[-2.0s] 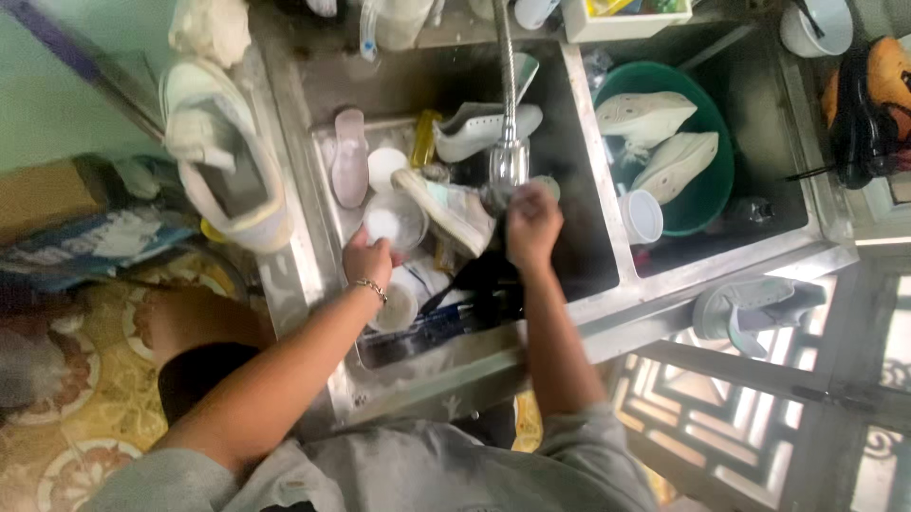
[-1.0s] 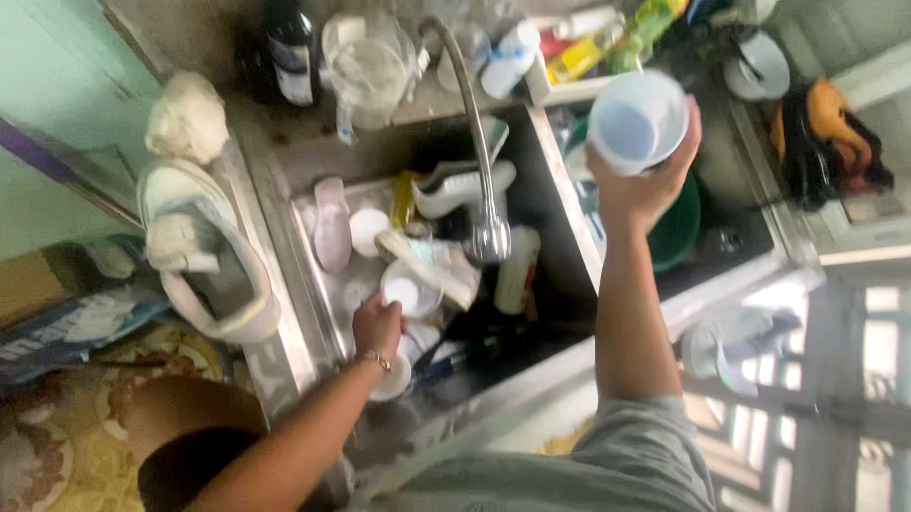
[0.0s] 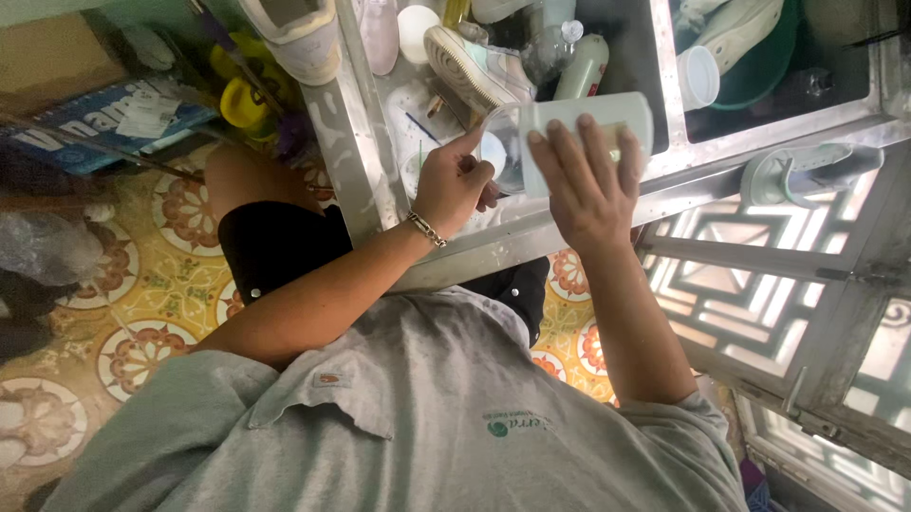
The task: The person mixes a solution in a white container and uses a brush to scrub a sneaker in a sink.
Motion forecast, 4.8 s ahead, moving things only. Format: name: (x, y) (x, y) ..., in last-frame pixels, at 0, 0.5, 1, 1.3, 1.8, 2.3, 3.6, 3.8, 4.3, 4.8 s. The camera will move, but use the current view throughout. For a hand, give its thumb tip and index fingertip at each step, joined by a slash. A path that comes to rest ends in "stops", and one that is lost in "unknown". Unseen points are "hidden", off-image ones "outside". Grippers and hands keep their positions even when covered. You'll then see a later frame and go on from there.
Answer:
clear plastic cup: (501, 148) (507, 138) (469, 105) (471, 96) (455, 75) (435, 123) (451, 218) (458, 225) (462, 228) (468, 175)
white plastic container: (585, 141) (585, 118) outside hidden hidden hidden hidden hidden hidden hidden
blue-handled paintbrush: hidden hidden (492, 192) (492, 192) (492, 192) (479, 197) (591, 133) (649, 168) (503, 225) (511, 197)
left hand: (486, 166)/(490, 133) (487, 155)/(498, 140) (447, 117)/(443, 83) (446, 109)/(441, 71) (433, 97)/(425, 51) (406, 149)/(404, 88) (413, 229)/(435, 185) (418, 228)/(439, 193) (459, 292)/(434, 166) (479, 191)/(456, 133)
right hand: (562, 157)/(527, 133) (567, 134)/(603, 91) outside outside outside (497, 190)/(499, 199) (570, 140)/(569, 130) (610, 145)/(602, 148) (533, 213)/(533, 214) (540, 206)/(524, 210)

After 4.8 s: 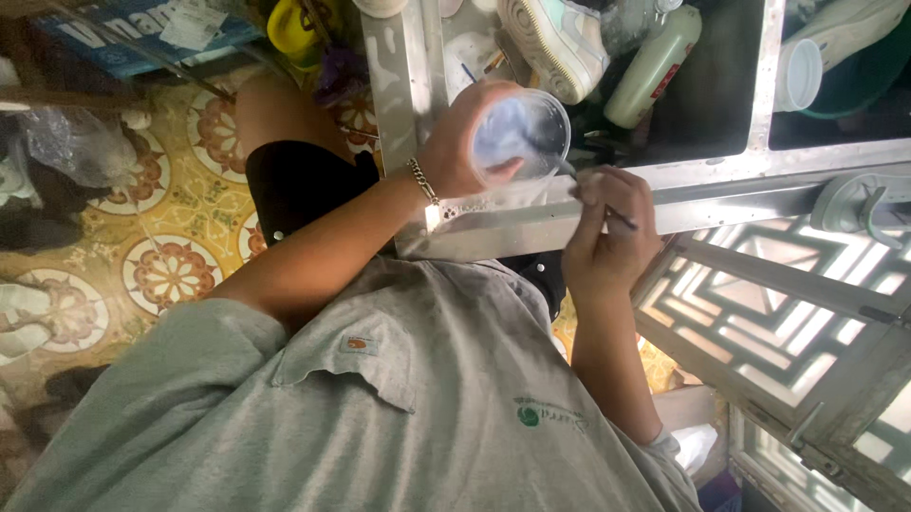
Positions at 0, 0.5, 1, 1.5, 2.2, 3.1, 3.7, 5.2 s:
blue-handled paintbrush: (569, 171) (560, 167) (555, 157) (542, 163) (542, 158) (549, 158) (547, 168) (536, 162)
left hand: (527, 158)/(516, 88) (523, 155)/(511, 85) (517, 150)/(518, 91) (513, 147)/(517, 92) (508, 146)/(518, 94) (499, 139)/(504, 85) (504, 138)/(513, 94) (509, 138)/(512, 93)
right hand: (601, 187)/(581, 188) (586, 182)/(566, 189) (583, 176)/(568, 179) (576, 189)/(559, 189) (576, 178)/(554, 173) (579, 168)/(553, 179) (569, 178)/(558, 179) (570, 187)/(550, 188)

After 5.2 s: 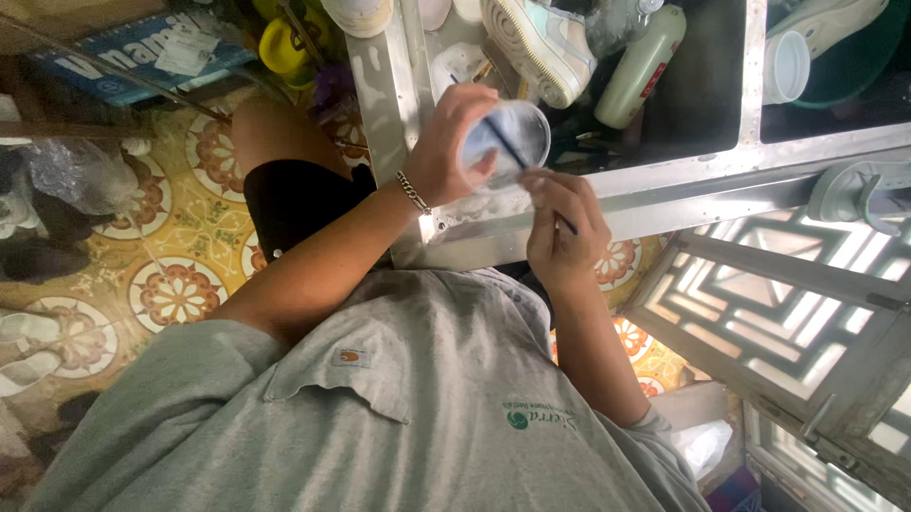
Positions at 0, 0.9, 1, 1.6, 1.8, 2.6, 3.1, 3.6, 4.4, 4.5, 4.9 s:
clear plastic cup: (505, 144) (505, 144) (501, 138) (510, 150) (507, 147) (504, 139) (503, 136) (505, 143) (504, 131) (503, 126) (534, 64)
blue-handled paintbrush: (525, 169) (528, 165) (526, 175) (541, 164) (548, 163) (523, 164) (524, 161) (543, 158) (536, 165) (535, 165) (563, 104)
left hand: (500, 146)/(500, 103) (500, 147)/(498, 103) (501, 143)/(488, 95) (500, 149)/(504, 107) (494, 151)/(500, 102) (489, 148)/(498, 96) (492, 140)/(496, 97) (491, 139)/(498, 104) (491, 137)/(496, 99) (490, 131)/(488, 88) (507, 95)/(528, 24)
right hand: (559, 193)/(540, 194) (560, 191)/(544, 188) (548, 187)/(524, 190) (555, 184)/(539, 189) (571, 183)/(552, 184) (554, 180)/(538, 183) (541, 192)/(525, 180) (574, 179)/(557, 179) (571, 179)/(558, 189) (573, 169)/(557, 176) (592, 103)/(573, 110)

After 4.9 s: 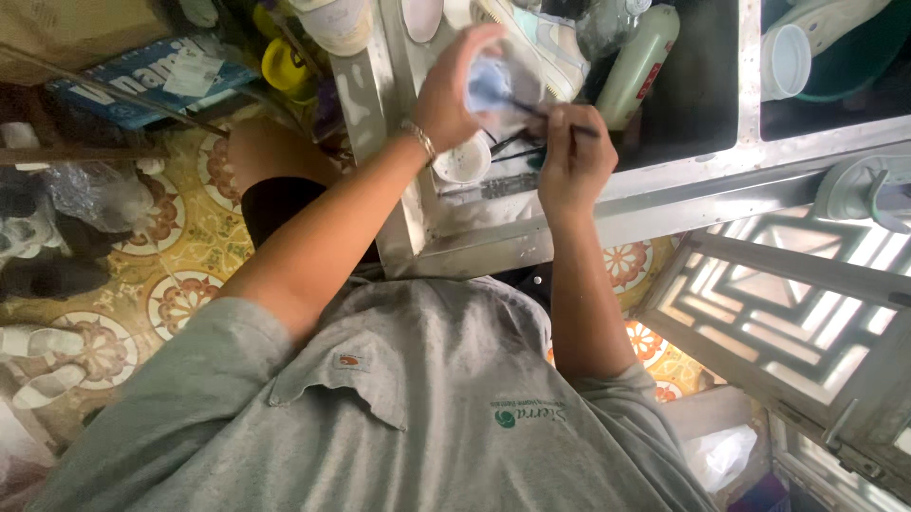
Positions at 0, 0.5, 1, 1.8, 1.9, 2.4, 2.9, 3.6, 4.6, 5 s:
clear plastic cup: (503, 77) (524, 48) (482, 67) (422, 128) stops
blue-handled paintbrush: (541, 114) (538, 69) (503, 78) (532, 83) (544, 89) (620, 108) (554, 115) (525, 116) (512, 129) (522, 122)
pastel sneaker: (335, 24) (335, 24) (335, 24) outside outside (427, 35) (442, 50) (429, 51) stops
left hand: (491, 104)/(505, 34) (502, 100)/(485, 80) (466, 96)/(467, 88) (387, 12)/outside (358, 12)/outside (445, 111)/(400, 75) (446, 116)/(422, 92) (424, 108)/(419, 92) (413, 109)/(408, 93) (407, 108)/(409, 98)
right hand: (569, 111)/(552, 119) (554, 67)/(543, 70) (504, 74)/(497, 82) (549, 66)/(539, 89) (560, 74)/(550, 89) (672, 132)/(659, 128) (620, 126)/(606, 126) (590, 142)/(597, 137) (568, 144)/(579, 145) (571, 141)/(580, 141)

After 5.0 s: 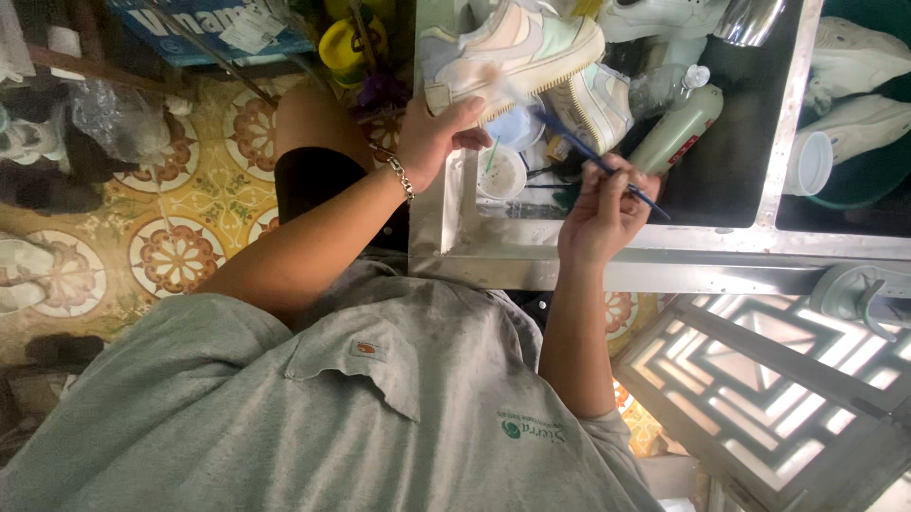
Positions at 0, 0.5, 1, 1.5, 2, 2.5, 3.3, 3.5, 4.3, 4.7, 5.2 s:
blue-handled paintbrush: (581, 148) (579, 141) (626, 151) (550, 109) (644, 173) (634, 160) (620, 200) (660, 188) (659, 185) (646, 193) (672, 183)
pastel sneaker: (510, 58) (512, 63) (486, 56) (509, 61) (515, 66) (518, 74) (516, 77) stops
left hand: (484, 106)/(483, 99) (476, 105)/(482, 113) (473, 110)/(471, 110) (487, 133)/(472, 89) (518, 131)/(489, 91) (511, 136)/(496, 92) (498, 137)/(470, 56) (497, 138)/(472, 58) (499, 137)/(468, 57) stops
right hand: (622, 176)/(630, 178) (628, 176)/(634, 180) (669, 174)/(669, 177) (542, 107)/(546, 105) (677, 180)/(675, 189) (690, 185)/(686, 195) (655, 225)/(676, 241) (692, 214)/(710, 234) (699, 212)/(709, 230) (683, 212)/(703, 231) (696, 201)/(704, 219)

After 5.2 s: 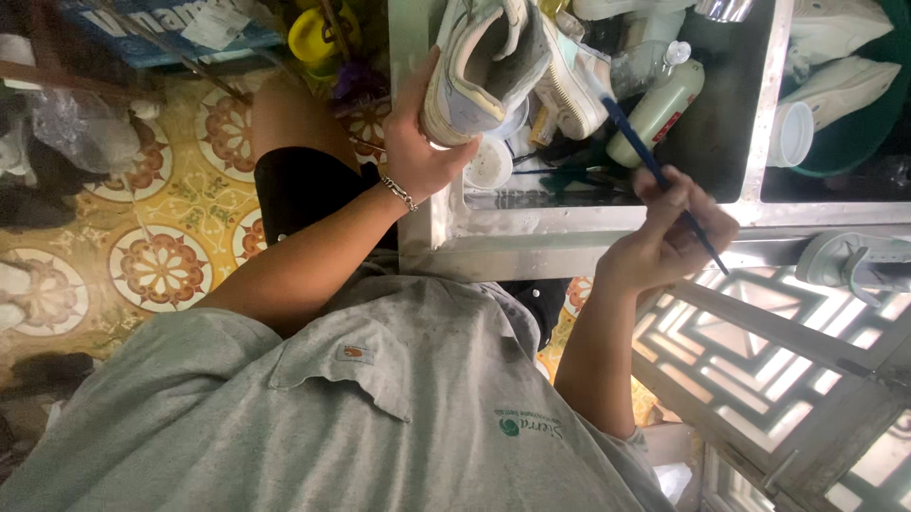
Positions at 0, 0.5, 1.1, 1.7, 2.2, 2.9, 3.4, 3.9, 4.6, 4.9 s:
blue-handled paintbrush: (655, 171) (573, 88) (573, 89) (573, 89) (567, 116) (562, 126) (563, 126) (564, 142) (577, 148) (576, 122)
pastel sneaker: (487, 68) (489, 77) (490, 79) (492, 80) (500, 84) (499, 87) (498, 87) (502, 85) (501, 94) (474, 71)
left hand: (477, 129)/(436, 51) (477, 134)/(438, 51) (479, 138)/(442, 53) (485, 134)/(446, 55) (488, 140)/(453, 56) (486, 145)/(458, 59) (485, 143)/(459, 61) (484, 146)/(464, 64) (463, 129)/(480, 88) (412, 36)/(455, 49)
right hand: (679, 187)/(688, 205) (539, 96)/(545, 87) (536, 94)/(550, 82) (554, 105)/(554, 87) (547, 100)/(549, 106) (540, 106)/(547, 122) (549, 111)/(541, 95) (538, 117)/(539, 98) (554, 141)/(558, 111) (604, 123)/(588, 111)

